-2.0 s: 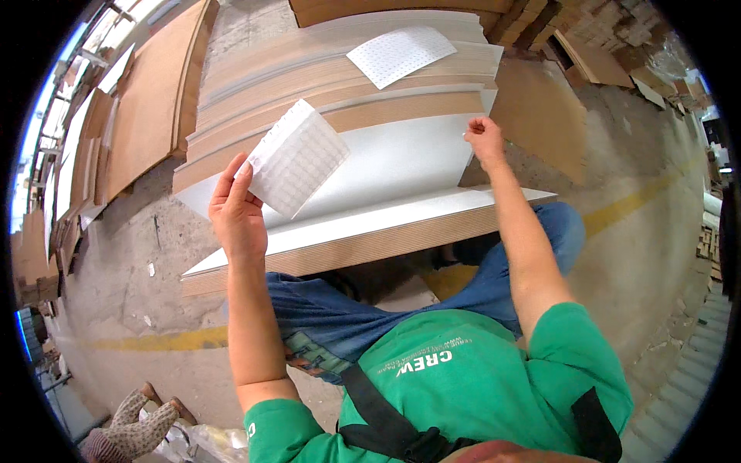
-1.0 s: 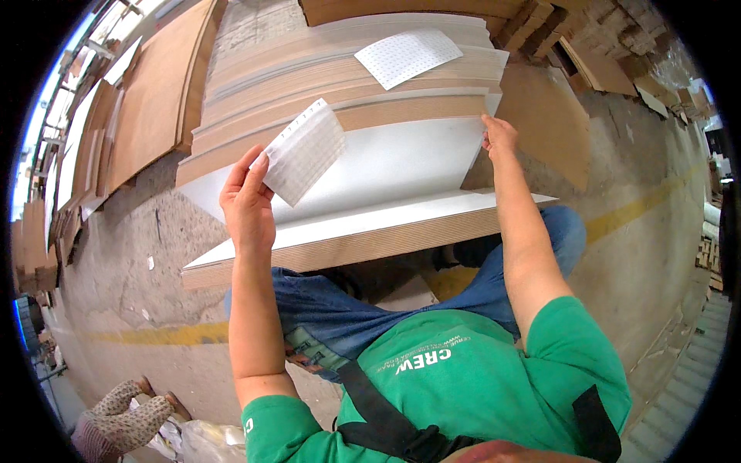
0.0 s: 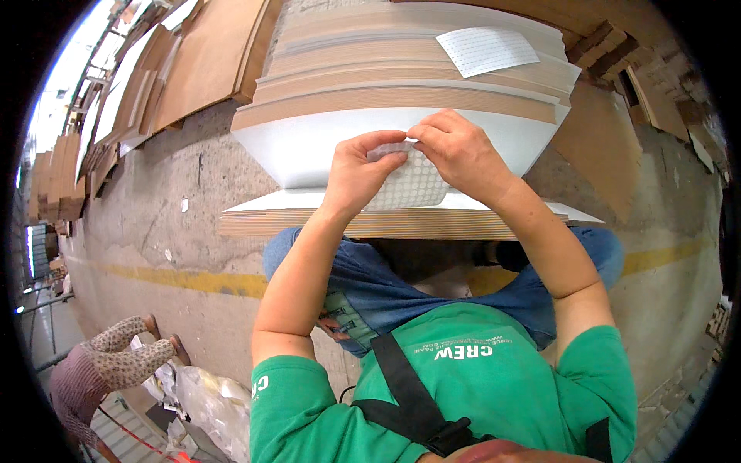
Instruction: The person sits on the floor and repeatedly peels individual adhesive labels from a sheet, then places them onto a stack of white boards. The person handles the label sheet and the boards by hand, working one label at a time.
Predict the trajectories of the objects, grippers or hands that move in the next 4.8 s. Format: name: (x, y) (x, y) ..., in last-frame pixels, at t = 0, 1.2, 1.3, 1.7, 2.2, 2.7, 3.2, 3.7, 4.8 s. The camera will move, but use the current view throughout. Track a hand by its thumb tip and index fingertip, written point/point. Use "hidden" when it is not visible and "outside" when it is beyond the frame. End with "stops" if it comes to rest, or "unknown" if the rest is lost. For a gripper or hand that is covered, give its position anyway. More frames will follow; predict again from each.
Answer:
translucent label sheet: (409, 176) (406, 163) (409, 160) (404, 152) (369, 122) (381, 131) (377, 128) (383, 137) (376, 130)
white board: (388, 145) (388, 145) (388, 145) (455, 141) (437, 193) (437, 193) (437, 193) hidden hidden
white board: hidden hidden hidden hidden (447, 140) (447, 140) (446, 141) (434, 193) (434, 193)
white board: hidden hidden hidden hidden hidden hidden hidden (449, 141) (438, 166)
left hand: (404, 157)/(405, 139) (394, 147)/(393, 135) (395, 147)/(396, 136) (387, 137)/(388, 128) (332, 117)/(329, 104) (338, 117)/(337, 107) stops
right hand: (421, 146)/(417, 136) (528, 135)/(535, 137) (540, 133)/(544, 139) (551, 126)/(552, 134) (556, 148)/(557, 147) (536, 133)/(546, 136) (550, 126)/(552, 132) (529, 131)/(532, 126) (562, 158)/(564, 161)

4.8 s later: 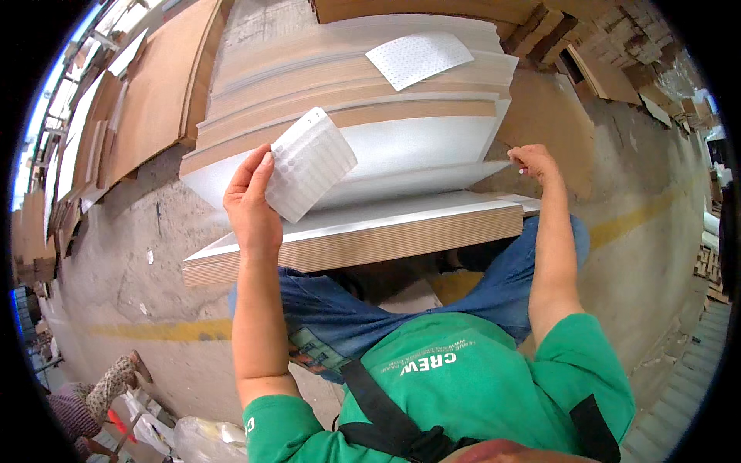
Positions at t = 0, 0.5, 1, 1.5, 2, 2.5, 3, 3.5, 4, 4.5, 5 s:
translucent label sheet: (309, 164) (308, 164) (311, 166) (314, 166) (338, 185) (348, 206) (344, 204) (342, 195) (341, 192) (321, 174) (326, 176)
white board: (376, 189) (376, 215) (376, 215) (376, 215) hidden hidden hidden hidden hidden hidden hidden
white board: (380, 148) (380, 148) (376, 159) (379, 160) (372, 213) (387, 210) (387, 210) (387, 210) (387, 210) hidden hidden
white board: hidden hidden hidden hidden (333, 160) (333, 160) (333, 160) (333, 160) (384, 153) (376, 211) (376, 211)
left hand: (267, 162)/(265, 150) (268, 160)/(267, 148) (274, 157)/(273, 146) (275, 157)/(275, 145) (314, 173)/(304, 146) (335, 186)/(334, 166) (327, 180)/(325, 168) (327, 177)/(326, 165) (323, 174)/(322, 161) (284, 162)/(283, 150) (287, 163)/(286, 151)
right hand: (509, 151)/(512, 154) (457, 123)/(465, 119) (490, 123)/(493, 129) (491, 115)/(494, 119) (509, 168)/(512, 171) (382, 163)/(377, 156) (418, 146)/(418, 145) (472, 123)/(478, 126) (492, 116)/(495, 125) (475, 133)/(477, 126) (489, 114)/(494, 121)

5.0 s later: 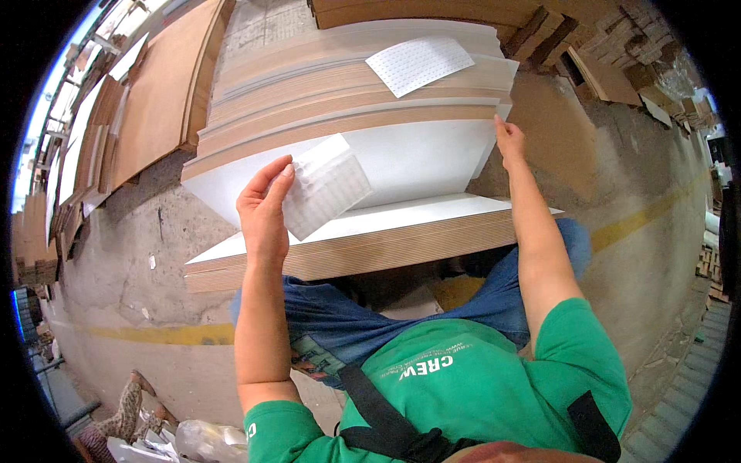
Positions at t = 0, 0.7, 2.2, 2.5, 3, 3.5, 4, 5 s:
translucent label sheet: (325, 185) (319, 185) (358, 184) (369, 210) (376, 214) (372, 212) (375, 204) (386, 232)
white board: (380, 163) (378, 163) (336, 230) stops
left hand: (287, 173)/(286, 160) (282, 171)/(282, 160) (353, 198)/(346, 175) (353, 196)/(349, 190) (344, 198)/(345, 188) (342, 196)/(342, 186) (345, 190)/(349, 180) (351, 217)/(351, 189)
right hand: (487, 119)/(493, 126) (488, 119)/(490, 123) (384, 188)/(378, 166) (390, 185)/(388, 180) (406, 174)/(400, 169) (401, 170)/(393, 162) (409, 160)/(413, 145) (375, 203)/(368, 190)

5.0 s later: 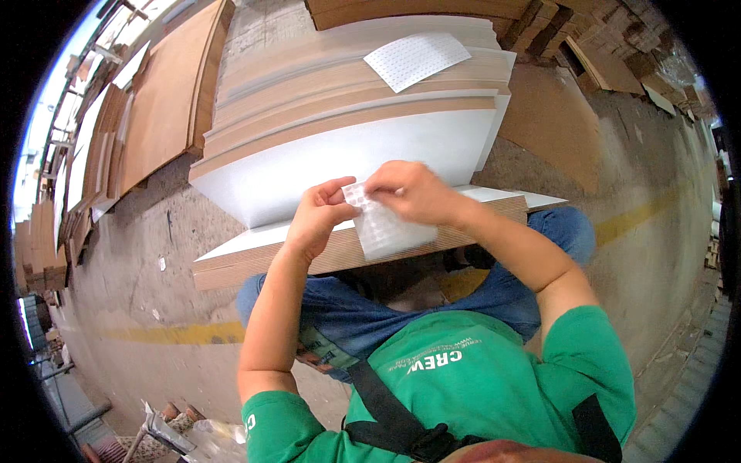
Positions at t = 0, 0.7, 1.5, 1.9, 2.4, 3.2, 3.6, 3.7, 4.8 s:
translucent label sheet: (391, 223) (373, 193) (327, 154) (299, 146) (312, 149) (312, 149) (319, 152) stops
white board: (370, 154) (370, 154) (388, 156) (381, 203) (384, 210) (384, 210) hidden hidden hidden
white board: hidden hidden hidden (380, 155) (380, 155) (380, 199) (383, 205) stops
white board: hidden hidden hidden hidden hidden (382, 152) (382, 152) (382, 152) (380, 169)
left hand: (357, 209)/(357, 182) (344, 195)/(339, 172) (296, 159)/(290, 147) (265, 163)/(264, 151) (272, 160)/(273, 150) (268, 162)/(268, 151) (270, 162)/(272, 151) stops
right hand: (380, 195)/(373, 182) (479, 123)/(487, 126) (497, 114)/(500, 121) (510, 144)/(512, 142) (463, 122)/(472, 120) (512, 134)/(513, 135) (462, 118)/(470, 113) (462, 117)/(471, 113) (496, 118)/(502, 126)

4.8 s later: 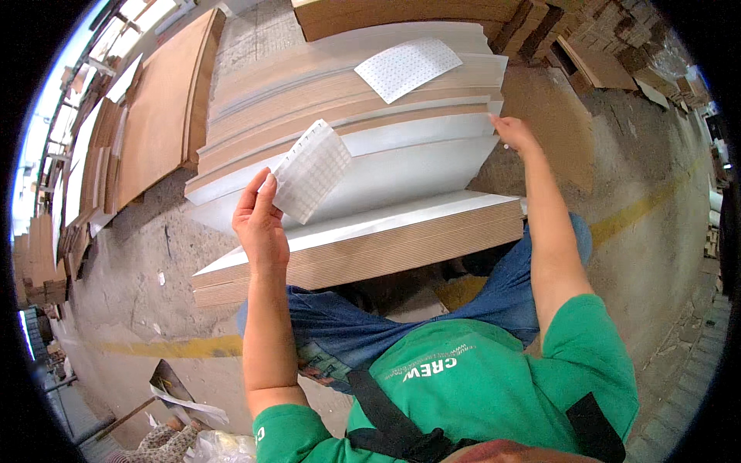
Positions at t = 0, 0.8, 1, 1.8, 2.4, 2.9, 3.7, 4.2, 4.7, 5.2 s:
translucent label sheet: (311, 171) (312, 173) (314, 171) (315, 171) (343, 202) (349, 222) (351, 214) (351, 213) (351, 212) (337, 199)
white board: (373, 183) (375, 219) (375, 219) (375, 219) hidden hidden hidden hidden hidden hidden
white board: (376, 139) (376, 139) (376, 139) (373, 165) (339, 225) (395, 213) stops
white board: hidden hidden hidden hidden (312, 174) (312, 174) (312, 174) (312, 174) (379, 162) (392, 180)
left hand: (267, 180)/(268, 170) (267, 179)/(269, 169) (272, 179)/(273, 167) (284, 178)/(278, 169) (329, 199)/(322, 173) (342, 205)/(336, 181) (329, 199)/(329, 183) (331, 199)/(331, 185) (326, 196)/(327, 184) (309, 191)/(311, 178)
right hand: (488, 123)/(495, 131) (449, 130)/(456, 122) (453, 128)/(459, 121) (483, 113)/(487, 119) (501, 152)/(502, 152) (349, 192)/(341, 184) (410, 137)/(408, 138) (473, 125)/(484, 126) (479, 110)/(488, 118) (501, 137)/(510, 143)

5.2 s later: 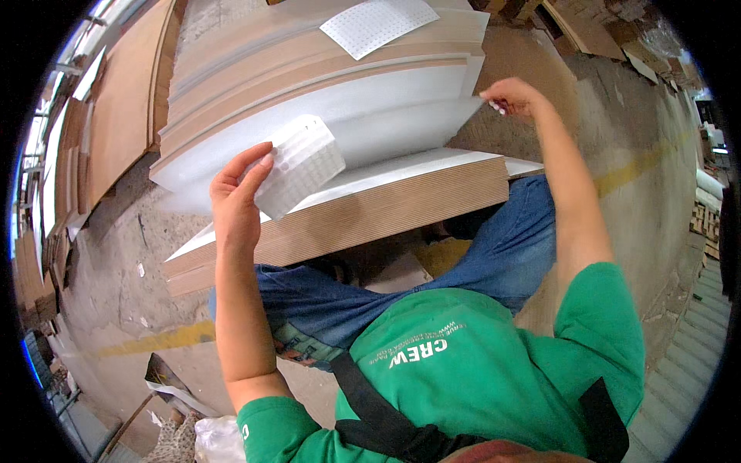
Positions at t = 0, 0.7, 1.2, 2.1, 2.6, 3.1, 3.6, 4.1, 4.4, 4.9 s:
translucent label sheet: (298, 166) (297, 164) (297, 161) (279, 153) (280, 153) (277, 154) (280, 152) (280, 152) (277, 150) (281, 155)
white board: (357, 139) (356, 174) (356, 174) hidden hidden hidden hidden hidden hidden hidden
white board: (342, 102) (342, 102) (352, 113) (351, 174) (351, 174) (351, 174) (351, 174) (351, 174) hidden hidden
white board: hidden hidden hidden (342, 114) (347, 114) (345, 116) (346, 116) (347, 129) (349, 173) (349, 173)
left hand: (266, 160)/(269, 146) (266, 158)/(268, 147) (265, 154)/(266, 143) (246, 151)/(246, 142) (243, 151)/(244, 142) (237, 153)/(238, 143) (244, 153)/(243, 142) (241, 147)/(243, 139) (240, 150)/(242, 141) (242, 154)/(242, 144)
right hand: (481, 93)/(491, 99) (455, 81)/(467, 81) (465, 67)/(469, 77) (446, 78)/(456, 74) (462, 65)/(465, 73) (467, 65)/(464, 73) (464, 66)/(465, 72) (472, 79)/(471, 83) (476, 90)/(475, 90) (434, 77)/(445, 73)

